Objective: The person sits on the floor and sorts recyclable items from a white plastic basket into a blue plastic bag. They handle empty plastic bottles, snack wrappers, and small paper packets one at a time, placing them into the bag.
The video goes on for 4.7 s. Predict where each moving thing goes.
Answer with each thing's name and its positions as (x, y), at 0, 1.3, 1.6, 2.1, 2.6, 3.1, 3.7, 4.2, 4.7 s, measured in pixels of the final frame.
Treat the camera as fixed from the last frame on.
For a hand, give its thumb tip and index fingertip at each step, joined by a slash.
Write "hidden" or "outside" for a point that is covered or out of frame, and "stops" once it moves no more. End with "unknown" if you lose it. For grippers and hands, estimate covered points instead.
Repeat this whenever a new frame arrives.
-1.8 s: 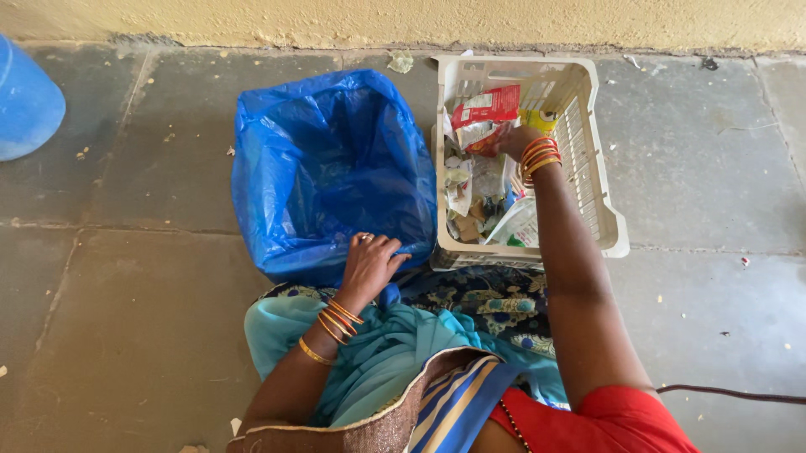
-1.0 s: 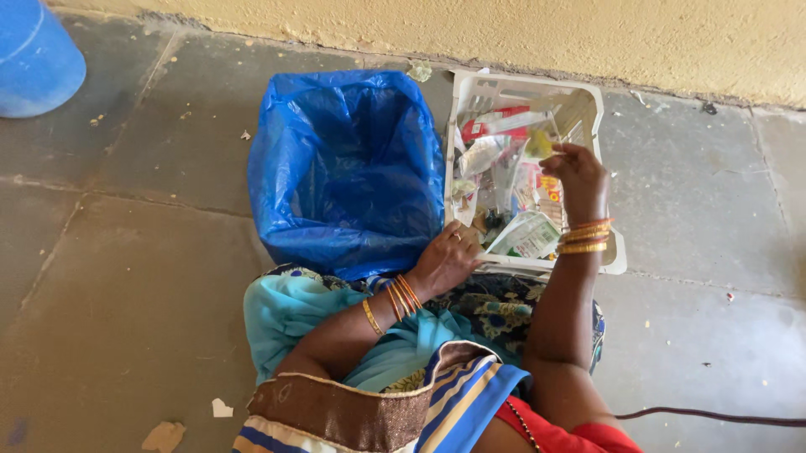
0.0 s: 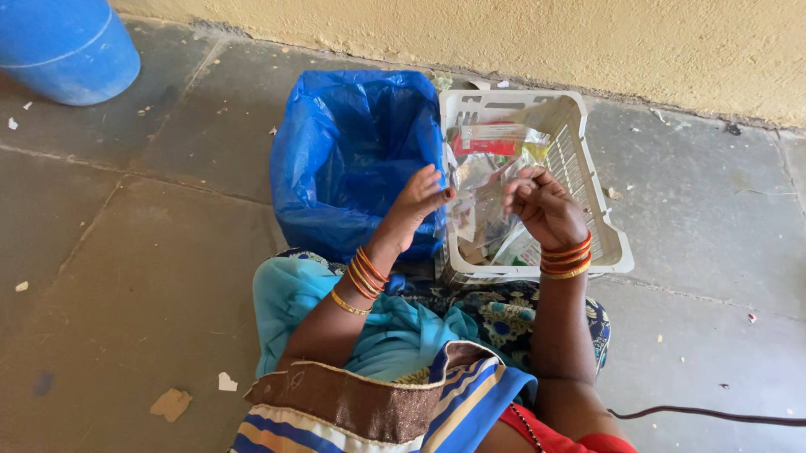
clear plastic pouch: (484, 199) (384, 147) (360, 161) (371, 140) (391, 141) stops
white and green milk pouch: (519, 248) (519, 248) (511, 248) (504, 210) (494, 182) (471, 181) (466, 192) (464, 183) (453, 195)
left hand: (447, 193)/(436, 168) (359, 148)/(350, 132) (334, 163)/(331, 149) (353, 158)/(335, 140) (458, 196)/(446, 167) (446, 192)/(450, 186) (414, 177)/(419, 170) (441, 200)/(444, 195) (430, 190)/(438, 183)
right hand: (529, 189)/(522, 177) (540, 196)/(530, 191) (525, 231)/(513, 228) (526, 191)/(526, 179) (545, 177)/(546, 158) (522, 171)/(518, 143) (501, 193)/(495, 196) (503, 173)/(502, 156) (459, 200)/(452, 192)

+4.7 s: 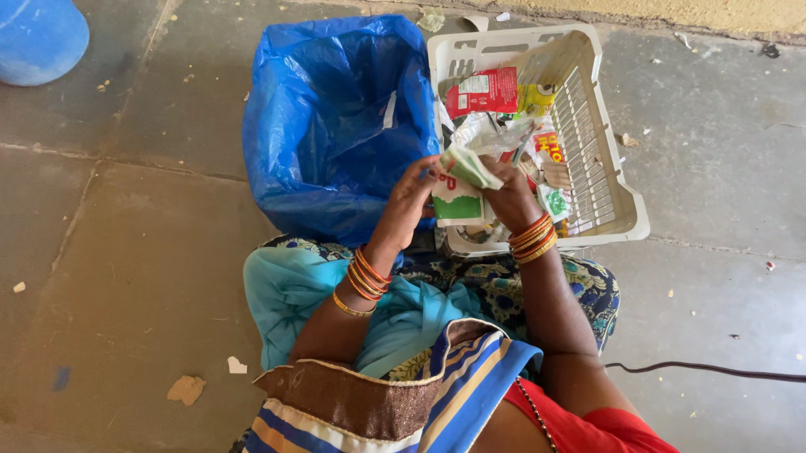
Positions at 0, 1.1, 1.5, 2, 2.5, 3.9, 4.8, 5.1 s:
white and green milk pouch: (462, 185) (287, 175) stops
red snack wrapper with yellow print: hidden (490, 137) (501, 177) (479, 172) (486, 168) (343, 119) (282, 106) (282, 106)
red packet with foil lining: (481, 93) (481, 93) (481, 93) (481, 93) (481, 93) (481, 93) (492, 66) (422, 108)
left hand: (432, 173)/(442, 161) (416, 176)/(407, 151) (482, 211)/(469, 159) (463, 192)/(469, 174) (460, 191)/(465, 167) (319, 119)/(329, 108) (332, 120)/(332, 99) (386, 151)/(379, 117)
right hand: (467, 180)/(458, 170) (501, 166)/(502, 146) (535, 154)/(535, 134) (501, 168)/(492, 152) (500, 164)/(527, 125) (521, 132)/(523, 130) (512, 61)/(511, 63) (446, 99)/(441, 93)

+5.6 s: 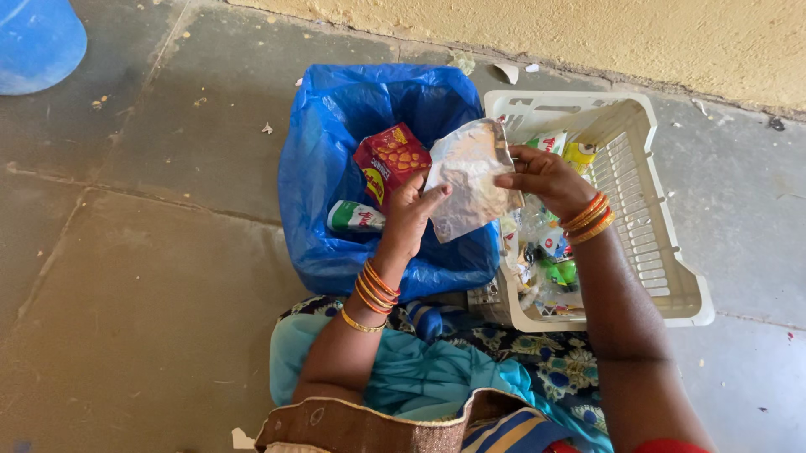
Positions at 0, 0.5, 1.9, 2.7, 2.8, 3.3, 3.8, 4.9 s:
red packet with foil lining: (471, 179) (477, 197) (476, 199) (376, 166) (380, 184) stops
white sachet with teal logo: (567, 195) (567, 195) (567, 195) (565, 197) (557, 173) (497, 196) (476, 193) (498, 210)
left hand: (449, 187)/(451, 169) (454, 202)/(460, 185) (465, 196)/(464, 174) (427, 179)/(423, 156) (441, 177)/(437, 159) (462, 185)/(492, 197) (458, 193)/(464, 182) (457, 198)/(474, 184)
right hand: (503, 180)/(495, 158) (502, 182)/(495, 175) (491, 198)/(470, 189) (577, 185)/(582, 172) (579, 172)/(579, 166) (537, 198)/(533, 199) (530, 202)/(520, 200) (506, 190)/(491, 192)

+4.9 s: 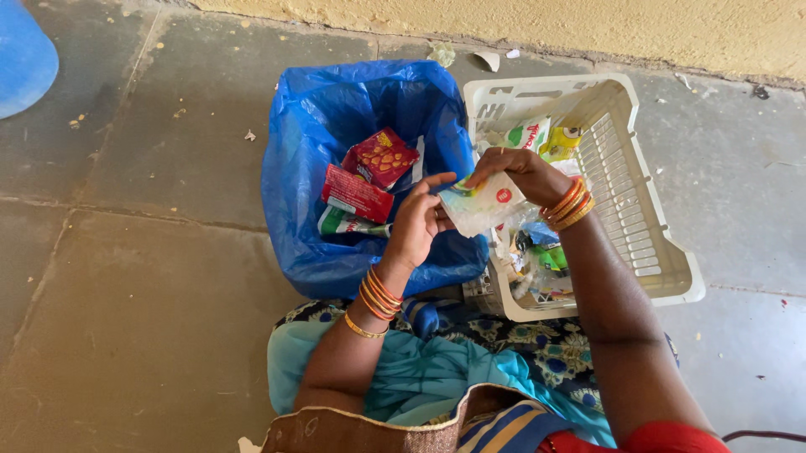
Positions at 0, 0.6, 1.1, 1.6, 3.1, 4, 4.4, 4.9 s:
white sachet with teal logo: (480, 204) (469, 207) (393, 168) (359, 188) stops
clear water bottle with green label: hidden hidden (527, 201) (515, 200) (414, 167) (426, 196) stops
clear plastic scrap: hidden hidden hidden hidden (464, 169) (566, 106) hidden hidden
white and green milk pouch: (525, 136) (525, 136) (525, 136) (525, 136) (525, 136) (525, 136) (517, 140) (532, 118)
left hand: (438, 194)/(454, 179) (456, 198)/(449, 171) (377, 170)/(359, 138) (394, 177)/(379, 154) (389, 165)/(423, 159) (427, 208)/(412, 194) (419, 207)/(402, 188) (438, 197)/(426, 180)
right hand: (487, 183)/(471, 186) (468, 192)/(463, 186) (534, 175)/(541, 165) (503, 205)/(510, 178) (470, 176)/(460, 134) (569, 112)/(581, 98) (514, 166)/(511, 137) (572, 123)/(569, 119)

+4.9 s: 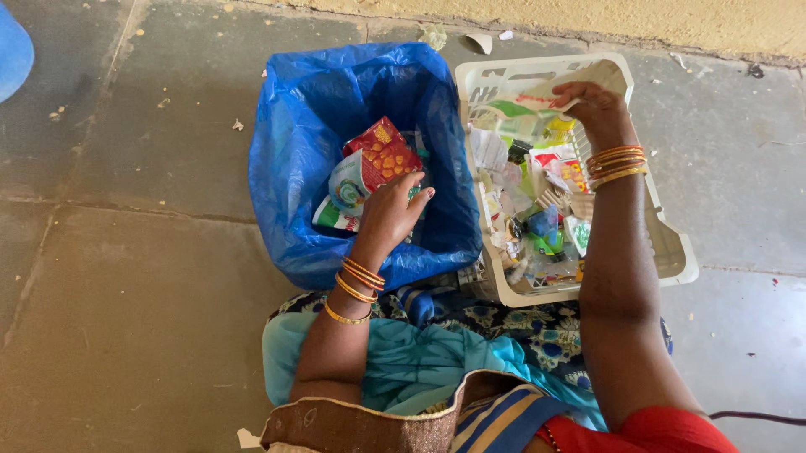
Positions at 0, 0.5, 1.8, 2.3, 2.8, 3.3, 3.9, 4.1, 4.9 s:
white and green milk pouch: (525, 106) (529, 138) (461, 190) (458, 185) (400, 180) (343, 220) stops
red and white Ruchi Gold pouch: (559, 169) (559, 169) (559, 169) (559, 169) (559, 169) (559, 169) (554, 130) (553, 148) (557, 162)
left hand: (433, 189)/(420, 171) (443, 182)/(435, 157) (406, 164)/(445, 166) (444, 189)/(445, 181) (386, 174)/(383, 165) (365, 184)/(351, 159) (376, 182)/(362, 163) (380, 181)/(364, 163) (383, 181)/(367, 163)
right hand: (566, 110)/(563, 106) (573, 105)/(572, 115) (471, 166)/(457, 174) (475, 152)/(455, 138) (508, 124)/(507, 123) (542, 154)/(541, 152) (546, 161)/(554, 136) (540, 180)/(551, 175) (546, 141)/(565, 148)

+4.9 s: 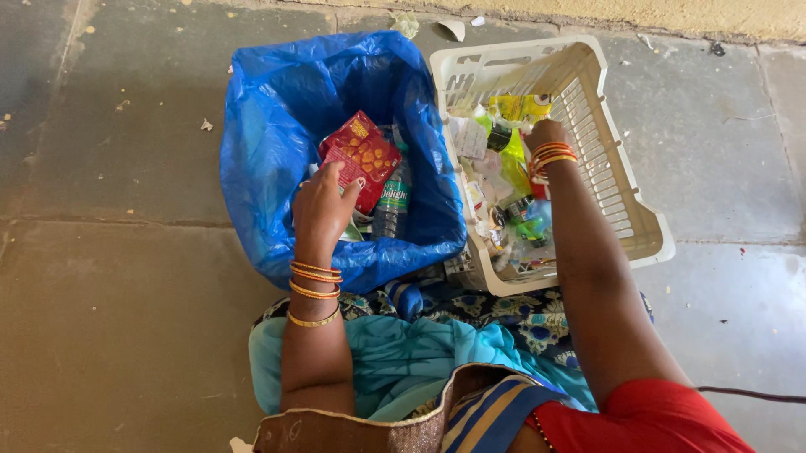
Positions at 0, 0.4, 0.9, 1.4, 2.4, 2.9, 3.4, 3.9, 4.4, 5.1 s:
red and white Ruchi Gold pouch: (535, 164) (534, 102) (513, 77) (409, 174) (408, 185) (415, 204) (403, 217) (379, 161) (413, 196) (333, 165)
left hand: (357, 182)/(339, 163) (373, 180)/(355, 165) (407, 183)/(399, 172) (391, 171)/(394, 159) (421, 185)/(424, 176) (399, 181)/(409, 175) (387, 165)/(393, 151) (384, 162)/(387, 150) (408, 181)/(418, 170) (322, 180)/(294, 136)
right hand: (518, 129)/(537, 134) (572, 83)/(573, 80) (554, 78)/(560, 66) (477, 124)/(465, 110) (461, 130)/(456, 107) (466, 146)/(455, 144) (461, 153)/(466, 163) (444, 156)/(420, 109) (442, 166)/(431, 157) (594, 66)/(592, 62)

